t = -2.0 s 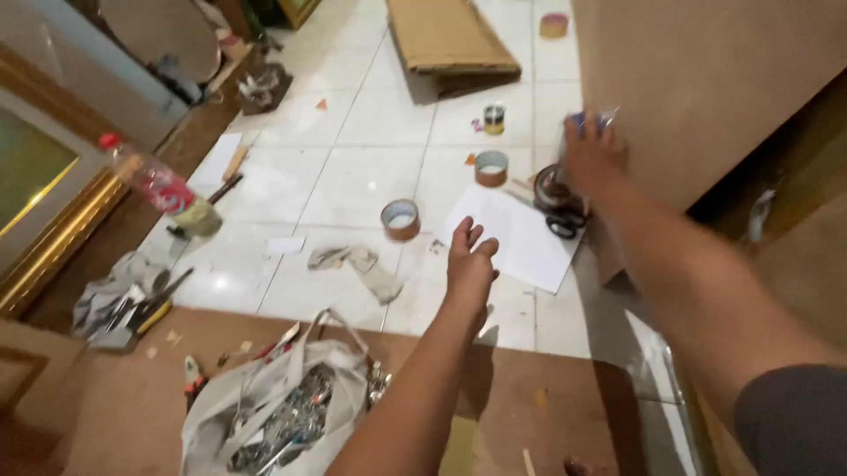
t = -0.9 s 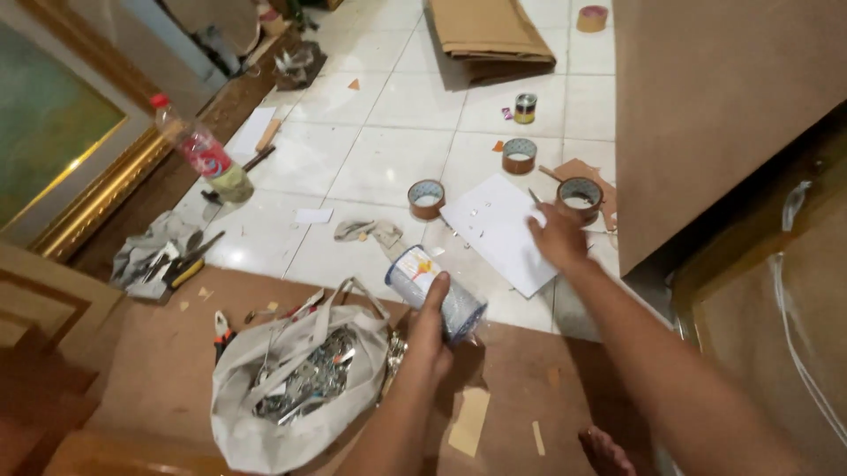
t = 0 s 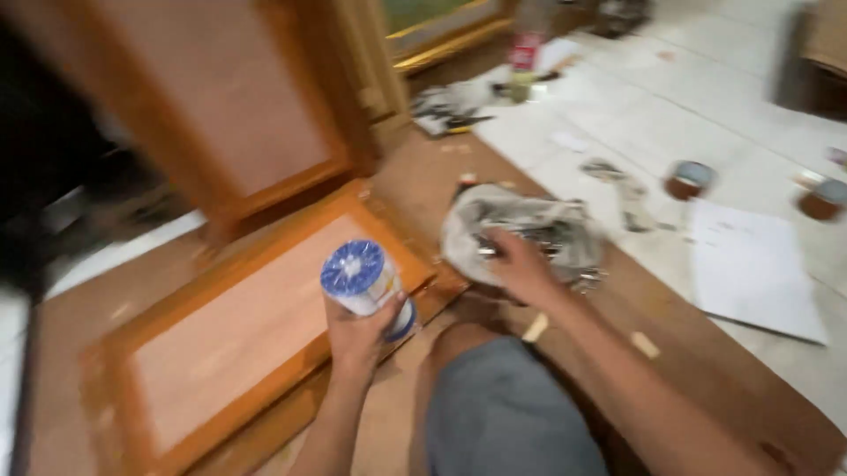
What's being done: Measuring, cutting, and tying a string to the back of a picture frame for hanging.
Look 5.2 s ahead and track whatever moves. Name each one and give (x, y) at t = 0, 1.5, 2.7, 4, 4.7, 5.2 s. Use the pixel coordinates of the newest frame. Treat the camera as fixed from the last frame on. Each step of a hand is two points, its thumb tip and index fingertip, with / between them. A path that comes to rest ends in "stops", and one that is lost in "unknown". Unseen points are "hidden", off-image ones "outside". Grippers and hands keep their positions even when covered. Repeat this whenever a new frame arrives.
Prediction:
blue spool of white string: (368, 287) outside (249, 467) (269, 356) (260, 423) outside
black-handled scissors: (500, 247) outside stops
clear plastic wrapper: (368, 284) outside outside outside outside outside
small white paper label: (386, 282) hidden hidden (269, 391) (317, 436) (300, 463)
left hand: (409, 295)/(361, 272) outside outside/(215, 470) outside outside/(167, 471) outside/(223, 460)
right hand: (489, 258)/(482, 230) outside (282, 456)/(282, 444) (265, 330)/(303, 324) (240, 382)/(268, 375) (221, 462)/(220, 435)

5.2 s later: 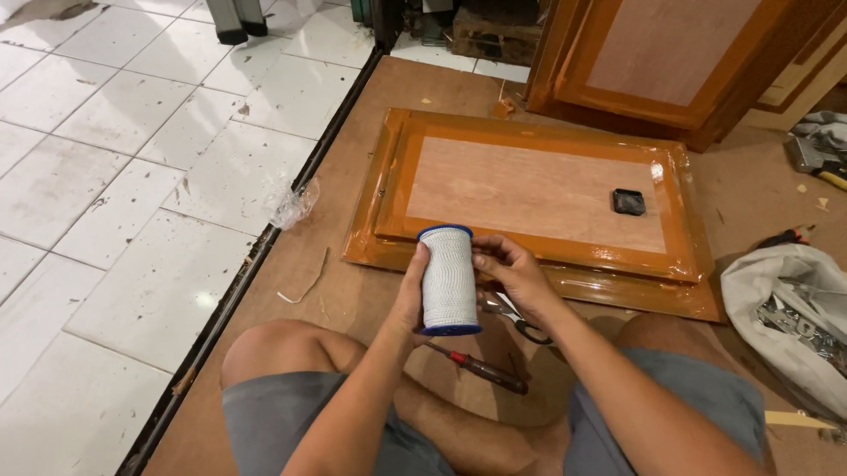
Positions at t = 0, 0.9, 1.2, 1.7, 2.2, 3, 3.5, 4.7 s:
blue spool of white string: (449, 280) (453, 261) (476, 253) (462, 249) (471, 247) (446, 270) (451, 293) (456, 293)
small white paper label: (508, 304) (494, 299) (510, 303) (510, 302) (512, 297) (508, 301) (502, 300) (526, 319)
length of white string: hidden hidden hidden hidden hidden (474, 254) (459, 231) (475, 247)
left hand: (436, 234)/(463, 254) (415, 247)/(453, 265) (448, 241)/(437, 259) (439, 250)/(465, 277) (457, 248)/(457, 261) (466, 298)/(439, 259) (468, 272)/(465, 261) (474, 294)/(453, 244)
right hand: (471, 254)/(473, 237) (473, 260)/(466, 238) (518, 233)/(502, 244) (501, 228)/(494, 219) (509, 227)/(508, 225) (484, 239)/(481, 241) (480, 224)/(479, 228) (563, 186)/(532, 190)

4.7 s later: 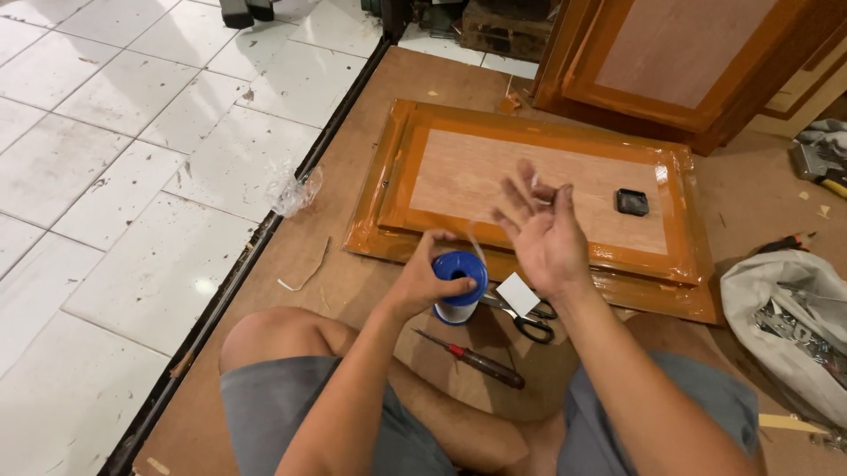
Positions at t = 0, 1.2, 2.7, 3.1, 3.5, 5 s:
length of white string: (479, 241) (526, 226) (565, 131) (608, 49) (587, 31) (518, 198)
left hand: (476, 288)/(455, 238) (454, 258)/(466, 247) (450, 125)/(462, 145) (420, 6)/(440, 32) outside (349, 164)/(352, 170)
right hand: (569, 183)/(538, 186) (493, 319)/(496, 308) (675, 144)/(659, 152) (783, 98)/(759, 111) outside (714, 236)/(711, 247)

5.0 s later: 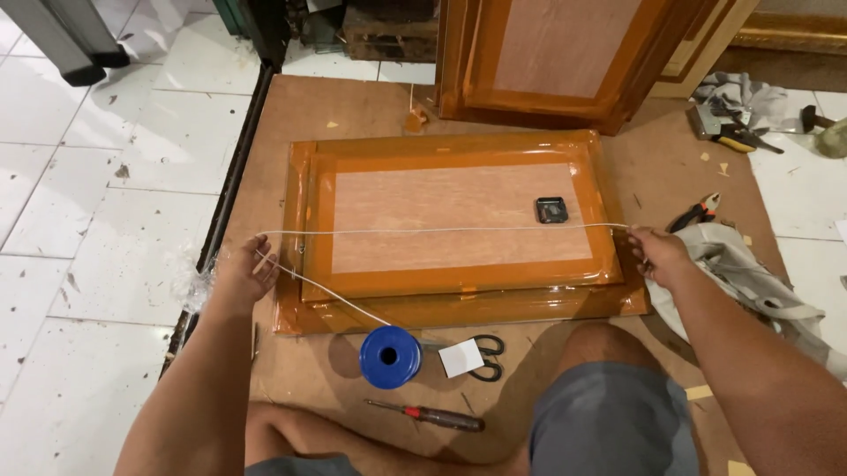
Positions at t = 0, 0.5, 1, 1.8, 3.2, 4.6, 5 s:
length of white string: (443, 229) (448, 232) (457, 261) (344, 330) (364, 241) (454, 295) (471, 307)
left hand: (259, 236)/(266, 237) (263, 239)/(269, 240) (354, 240)/(357, 230) (433, 378)/(371, 276) (288, 277)/(296, 290) (319, 285)/(332, 297) (336, 276)/(352, 263)
right hand: (631, 224)/(631, 231) (634, 236)/(648, 236) (583, 138)/(569, 127) (316, 244)/(302, 264) (425, 197)/(432, 211) (481, 362)/(485, 348) (501, 359)/(505, 336)

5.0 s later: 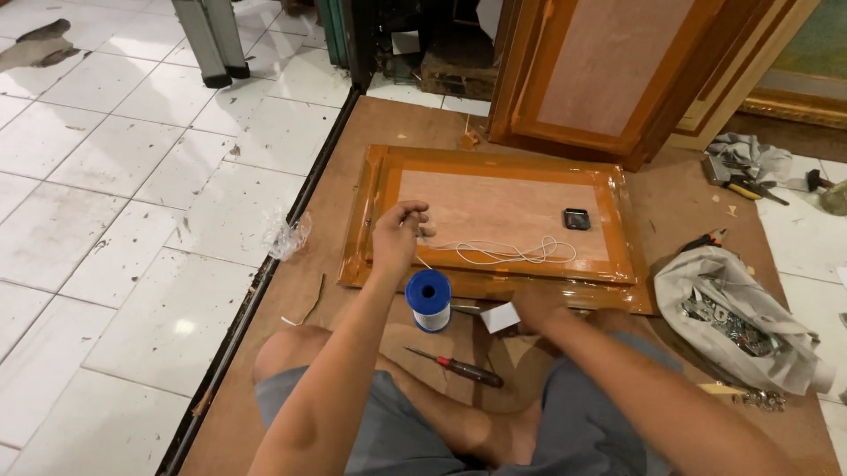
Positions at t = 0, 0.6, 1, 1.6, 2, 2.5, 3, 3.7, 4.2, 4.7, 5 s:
black-handled scissors: (503, 316) (503, 212) (445, 264) (446, 223) (449, 218) (494, 257) (494, 309) (500, 313) stops
length of white string: (510, 251) (470, 252) (500, 251) (523, 249) (526, 250) (478, 252) (501, 253) (477, 253) (472, 251) stops
left hand: (413, 215)/(426, 207) (408, 217)/(409, 215) (418, 207)/(415, 208) (438, 206)/(421, 217) (442, 212)/(437, 219) (426, 221)/(423, 229) (420, 212)/(420, 214) (459, 212)/(455, 209) (459, 205)/(455, 208) (464, 207)/(462, 192) (423, 179)/(427, 174)
right hand: (523, 328)/(528, 311) (499, 216)/(493, 240) (458, 257)/(429, 307) (452, 217)/(438, 260) (456, 210)/(442, 254) (492, 287)/(495, 282) (513, 335)/(507, 321) (460, 210)/(462, 203) (464, 199)/(461, 198) (456, 202)/(461, 212) (444, 188)/(445, 192)

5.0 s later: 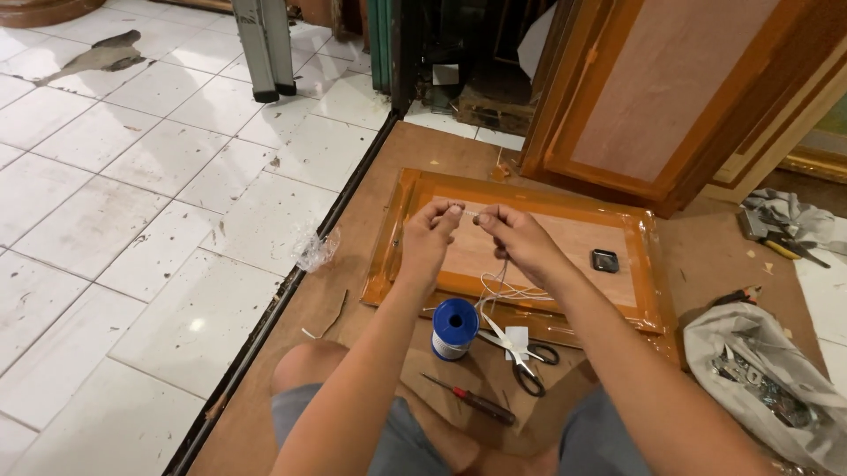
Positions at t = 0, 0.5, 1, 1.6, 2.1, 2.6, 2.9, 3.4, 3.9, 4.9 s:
length of white string: (500, 280) (475, 285) (470, 302) (465, 302) (457, 298) (474, 281) stops
left hand: (458, 207)/(462, 203) (384, 252)/(387, 245) (388, 249)/(396, 247) (381, 252)/(385, 246) (386, 249)/(390, 240) stops
right hand: (478, 218)/(479, 222) (435, 231)/(439, 228) (412, 221)/(412, 220) (399, 244)/(402, 243) (394, 244)/(400, 243) (405, 227)/(400, 227) (402, 226)/(400, 226) (401, 230)/(396, 228) (403, 227)/(402, 226) (396, 237)/(397, 239)

